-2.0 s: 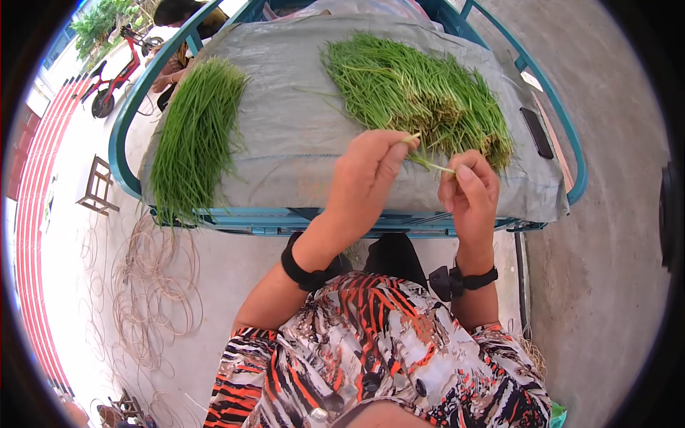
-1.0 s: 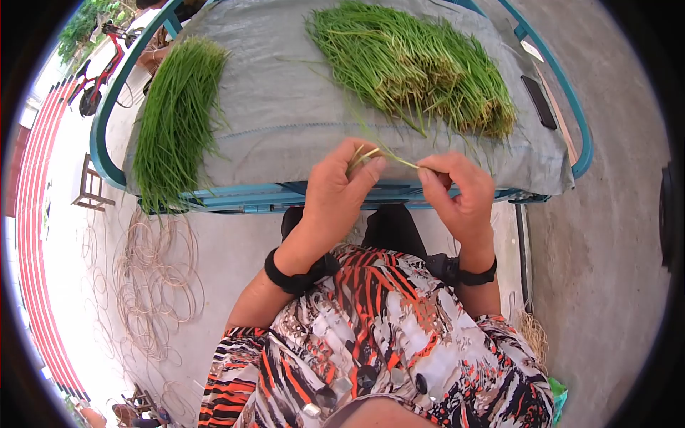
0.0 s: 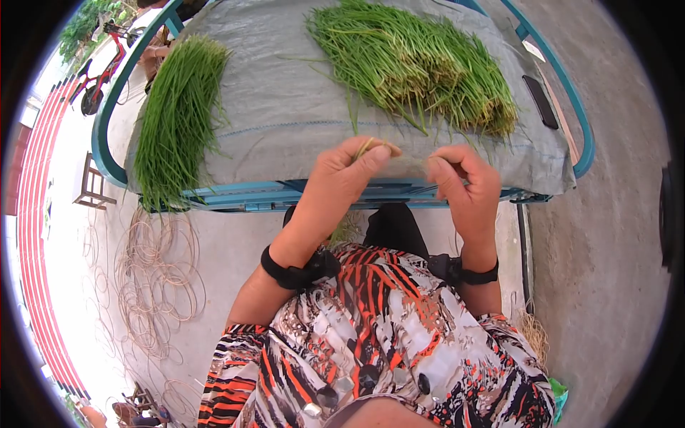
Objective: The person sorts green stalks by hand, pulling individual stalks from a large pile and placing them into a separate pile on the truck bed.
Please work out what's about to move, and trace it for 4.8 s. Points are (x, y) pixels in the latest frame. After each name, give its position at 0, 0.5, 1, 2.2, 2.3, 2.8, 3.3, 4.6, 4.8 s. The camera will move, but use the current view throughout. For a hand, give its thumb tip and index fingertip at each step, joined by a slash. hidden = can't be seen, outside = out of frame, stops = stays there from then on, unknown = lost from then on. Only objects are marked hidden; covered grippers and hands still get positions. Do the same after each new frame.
small bunch of green stalks: (359, 155) (300, 174) (311, 181) (292, 136) (294, 134) (289, 144) (300, 154) (309, 138) (308, 138)
single green stalk: (394, 153) (314, 127) (327, 134) hidden hidden hidden hidden hidden hidden
single green stalk: hidden hidden hidden hidden hidden (384, 96) (390, 106) (308, 112) hidden
left hand: (382, 149)/(392, 157) (279, 109)/(297, 102) (296, 116)/(316, 108) (255, 79)/(261, 73) (256, 78)/(263, 75) (256, 76)/(268, 73) (306, 83)/(323, 78) (274, 81)/(287, 75) (279, 75)/(290, 72)
right hand: (431, 163)/(433, 161) (472, 184)/(466, 184) (384, 154)/(392, 131) (420, 201)/(416, 201) (416, 181)/(416, 173) (393, 101)/(399, 97) (422, 127)/(423, 131) (422, 194)/(418, 207) (436, 168)/(430, 176)

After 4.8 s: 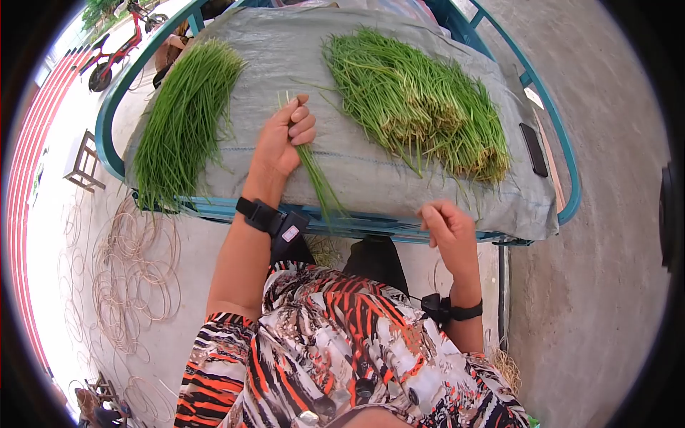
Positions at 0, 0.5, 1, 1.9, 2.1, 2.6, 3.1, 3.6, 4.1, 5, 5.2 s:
small bunch of green stalks: (310, 166) (306, 172) (311, 175) (354, 166) (344, 220) (337, 214) (331, 216) (325, 208) (324, 173) (314, 170) (315, 171)
single green stalk: hidden hidden (393, 136) (385, 155) (381, 176) (368, 159) (369, 167) (365, 169) (346, 181) hidden hidden
left hand: (293, 99)/(303, 98) (295, 101)/(307, 102) (302, 103)/(316, 103) (372, 163)/(383, 170) (374, 146)/(394, 160) (346, 131)/(367, 135) (348, 134)/(372, 137) (338, 128)/(355, 135) (306, 107)/(317, 110) (293, 99)/(301, 103) (295, 99)/(303, 103)
right hand: (428, 211)/(421, 217) (382, 138)/(387, 132) (415, 152)/(410, 149) (450, 157)/(444, 154) (429, 166)/(416, 149) (375, 177)/(362, 162) (366, 183)/(352, 174) (371, 180)/(354, 191) (365, 208)/(358, 230) (386, 142)/(394, 141) (393, 144)/(400, 147)

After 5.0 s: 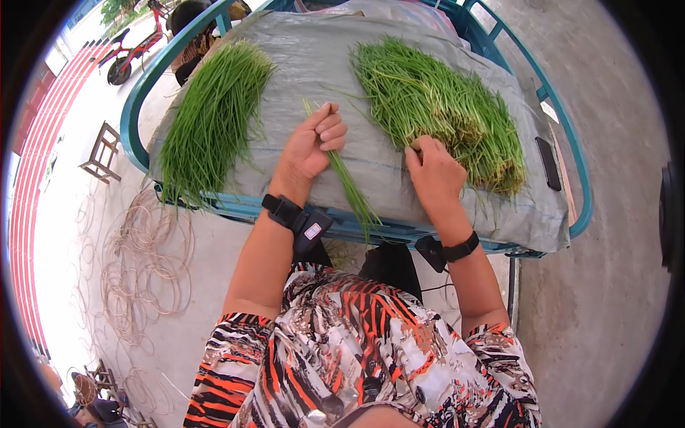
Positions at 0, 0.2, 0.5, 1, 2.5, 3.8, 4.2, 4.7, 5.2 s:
small bunch of green stalks: (342, 173) (343, 175) (344, 183) (416, 181) (359, 204) (339, 175) (341, 180) (427, 188) (383, 243)
single green stalk: hidden (408, 140) (420, 154) (457, 185) (389, 180) hidden hidden hidden hidden
single green stalk: hidden hidden hidden hidden hidden hidden (436, 150) (454, 187) (415, 229)
left hand: (325, 104)/(333, 109) (327, 104)/(335, 109) (353, 116)/(363, 117) (447, 193)/(441, 183) (377, 127)/(397, 132) (324, 103)/(338, 104) (337, 107)/(349, 108) (452, 195)/(451, 182) (432, 197)/(435, 214)
right hand: (411, 151)/(418, 150) (418, 153)/(424, 156) (444, 176)/(444, 182) (505, 188)/(491, 191) (399, 210)/(389, 217) (413, 138)/(412, 129) (472, 160)/(466, 149) (478, 183)/(473, 171) (498, 173)/(494, 162)

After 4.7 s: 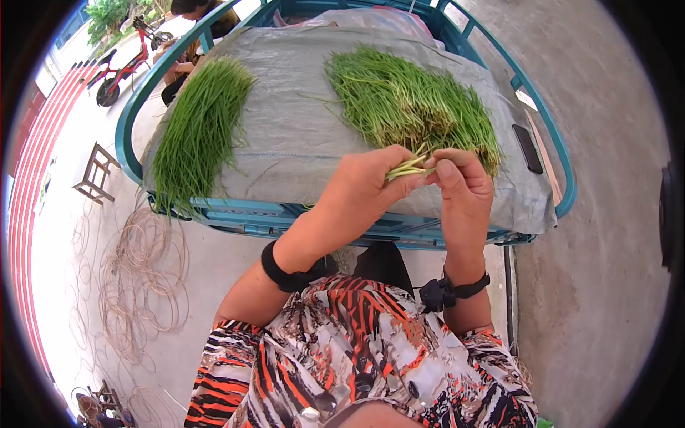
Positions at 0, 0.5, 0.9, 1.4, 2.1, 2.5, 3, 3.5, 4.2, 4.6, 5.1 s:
small bunch of green stalks: (394, 173) (358, 229) (357, 225) (356, 222) (352, 219) (335, 192) (319, 174) (312, 174) stops
single green stalk: (420, 169) (387, 214) (383, 193) (383, 198) (383, 194) (366, 173) (324, 140) hidden hidden hidden hidden
left hand: (418, 176)/(417, 166) (400, 182)/(405, 198) (377, 159)/(390, 167) (366, 151)/(383, 156) (366, 150)/(377, 156) (319, 122)/(328, 123) (290, 113)/(298, 111) (293, 110)/(301, 109) (299, 113)/(309, 111) (296, 112)/(306, 113) (307, 111)/(315, 115)
right hand: (442, 163)/(437, 153) (465, 154)/(461, 144) (426, 177)/(386, 191) (420, 179)/(386, 195) (396, 183)/(377, 206) (399, 198)/(392, 219) (417, 221)/(408, 238) (387, 248)/(385, 240) (394, 152)/(395, 136) (384, 127)/(383, 121) (445, 128)/(438, 127)

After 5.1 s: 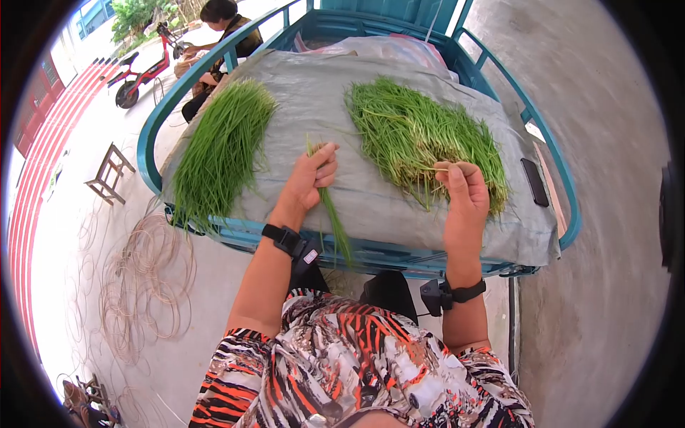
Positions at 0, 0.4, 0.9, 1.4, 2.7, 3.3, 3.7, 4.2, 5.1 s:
small bunch of green stalks: (329, 205) (400, 192) (391, 210) (367, 241) (328, 192) (325, 200) stops
single green stalk: (420, 167) (430, 190) (417, 205) (395, 215) (350, 186) hidden hidden hidden hidden
left hand: (329, 144)/(336, 148) (427, 197)/(426, 189) (420, 213)/(413, 220) (394, 186)/(403, 193) (304, 132)/(314, 133) (310, 139)/(319, 141) (314, 140)/(321, 143) (316, 141)/(324, 144) (320, 142)/(329, 145)
right hand: (455, 168)/(449, 167) (454, 184)/(451, 181) (436, 194)/(447, 182) (402, 220)/(391, 223) (423, 264)/(418, 269) (418, 179)/(420, 175) (397, 170)/(401, 168) (396, 167)/(406, 165) (424, 174)/(423, 179)

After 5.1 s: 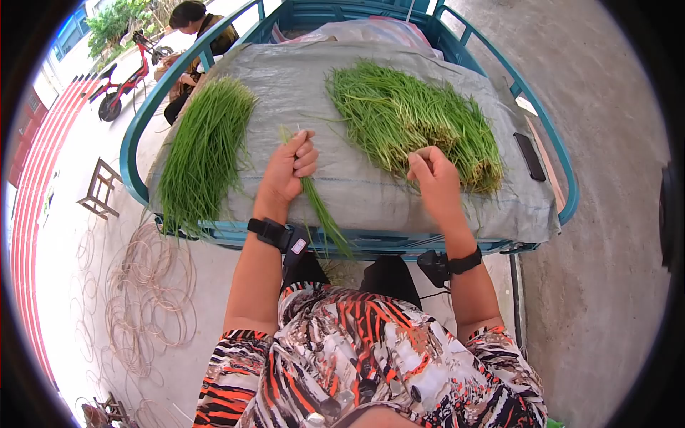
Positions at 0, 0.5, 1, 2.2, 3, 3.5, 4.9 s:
small bunch of green stalks: (314, 196) (380, 182) (373, 206) (341, 199) (360, 216) (355, 221) (355, 212)
single green stalk: (401, 152) (402, 180) (384, 223) (420, 189) (399, 193) (399, 190) (391, 207)
left hand: (302, 132)/(312, 135) (396, 185)/(400, 171) (392, 207)/(388, 213) (369, 181)/(371, 183) (394, 196)/(397, 200) (383, 197)/(386, 200) (380, 214)/(376, 216)
right hand: (414, 156)/(413, 161) (415, 178)/(409, 188) (401, 200)/(402, 200) (458, 178)/(450, 169) (415, 187)/(413, 168) (416, 204)/(415, 183) (411, 206)/(411, 191)

